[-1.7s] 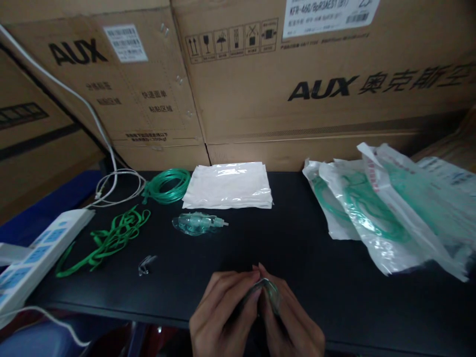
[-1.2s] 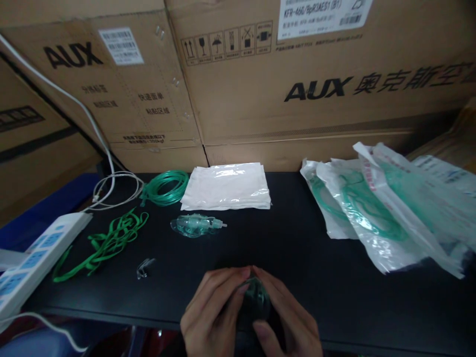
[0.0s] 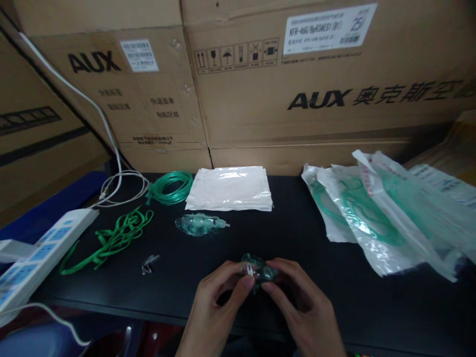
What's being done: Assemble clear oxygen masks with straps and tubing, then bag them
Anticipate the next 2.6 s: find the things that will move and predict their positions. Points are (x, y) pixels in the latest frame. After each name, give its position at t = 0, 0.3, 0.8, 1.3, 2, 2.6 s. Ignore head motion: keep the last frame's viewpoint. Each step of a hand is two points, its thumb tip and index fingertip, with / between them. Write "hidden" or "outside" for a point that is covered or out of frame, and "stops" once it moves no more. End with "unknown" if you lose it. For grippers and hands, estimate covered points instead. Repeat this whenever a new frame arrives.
clear green oxygen mask: (259, 272) (262, 272) (267, 284) (271, 276) (271, 279) (269, 300)
metal nose clip: (249, 269) (253, 273) (256, 284) (261, 271) (261, 274) (257, 295)
left hand: (253, 278)/(261, 272) (258, 280)/(264, 276) (252, 286)/(263, 282) (251, 278)/(254, 278) (260, 280)/(264, 289) (261, 314)/(265, 281)
right hand: (266, 282)/(264, 269) (263, 281)/(258, 261) (262, 288)/(256, 275) (265, 276)/(257, 263) (265, 278)/(255, 262) (264, 286)/(255, 275)

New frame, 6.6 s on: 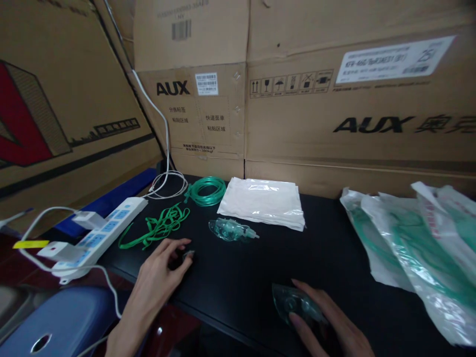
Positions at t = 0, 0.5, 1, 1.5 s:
clear green oxygen mask: (296, 306) (276, 277) (264, 250) (244, 230)
left hand: (191, 252)/(190, 246) (266, 277)/(272, 274) (245, 244)/(249, 240) (236, 233)/(243, 221)
right hand: (294, 313)/(290, 281) (281, 293)/(283, 261) (278, 250)/(274, 241) (262, 223)/(261, 227)

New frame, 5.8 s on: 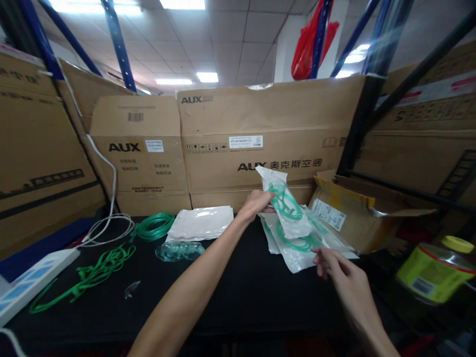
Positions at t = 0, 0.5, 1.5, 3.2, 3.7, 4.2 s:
clear and white plastic bag: (284, 203) (249, 231) (219, 213) (213, 223) (205, 224) (205, 224)
coiled green tubing: (286, 205) (242, 239) (267, 301) (249, 294) (223, 286) (223, 286)
clear green oxygen mask: hidden (236, 218) (247, 261) (223, 275) (214, 277) (214, 277)
green elastic strap: hidden hidden hidden (244, 294) (226, 279) (226, 279)
left hand: (279, 189)/(278, 189) (233, 231)/(236, 227) (205, 215)/(204, 212) (211, 215)/(211, 210) unknown
right hand: (320, 248)/(312, 254) (266, 258)/(264, 258) (285, 296)/(287, 309) (263, 293)/(263, 312) (274, 267)/(251, 276) (279, 272)/(267, 275)

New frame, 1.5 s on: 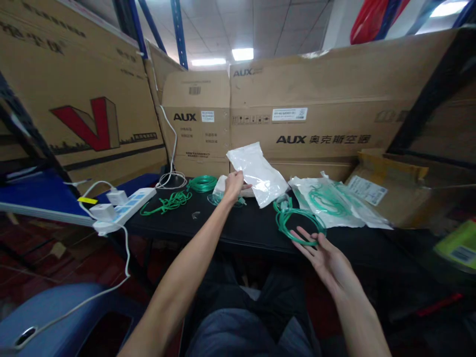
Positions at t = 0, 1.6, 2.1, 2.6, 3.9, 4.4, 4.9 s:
clear and white plastic bag: (257, 174) (249, 184) (242, 184) stops
coiled green tubing: (300, 226) (284, 224) (267, 212) (267, 212) (265, 205) (262, 201) (265, 204)
clear green oxygen mask: (283, 205) (261, 215) (254, 215) (254, 215) (247, 220) (234, 216) (236, 219)
green elastic strap: hidden (277, 224) (251, 211) stops
right hand: (314, 230)/(315, 237) (296, 225)/(293, 241) (309, 208)/(287, 213) (312, 213)/(300, 216) (267, 222)/(262, 228) (267, 221)/(262, 222) (285, 231)/(266, 224)

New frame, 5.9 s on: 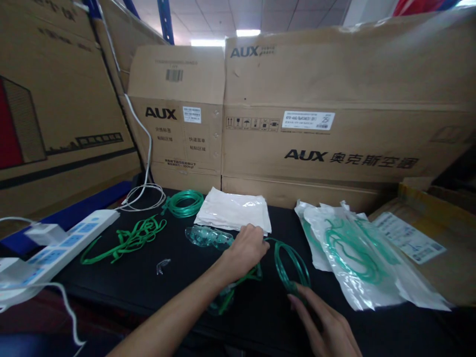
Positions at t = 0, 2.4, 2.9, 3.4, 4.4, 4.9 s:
coiled green tubing: (292, 268) (191, 186) (188, 194) (185, 200) stops
clear green oxygen mask: (221, 300) (221, 300) (221, 300) (221, 300) (264, 275) (271, 278)
green elastic strap: (251, 275) (251, 275) (251, 275) (251, 275) (256, 293) (242, 282)
left hand: (264, 245)/(266, 248) (183, 184)/(184, 184) unknown

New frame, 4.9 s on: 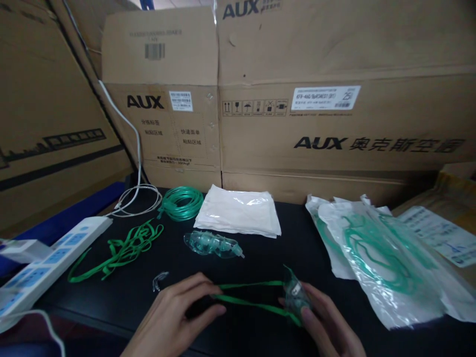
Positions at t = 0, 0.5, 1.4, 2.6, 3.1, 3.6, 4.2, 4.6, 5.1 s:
clear green oxygen mask: (285, 293) (292, 297) (294, 322) (301, 318) (308, 321) (314, 312) (302, 306) (290, 303) (282, 299)
green elastic strap: (251, 297) (281, 311) (279, 329) (265, 293) (262, 321) (122, 236) (126, 242) stops
left hand: (220, 306)/(224, 300) (285, 326)/(292, 318) (284, 335)/(286, 338) (279, 310)/(276, 318) (260, 349)/outside (126, 239)/(122, 251) (243, 304)/(245, 280) (287, 314)/(290, 309) (270, 297)/(275, 314)

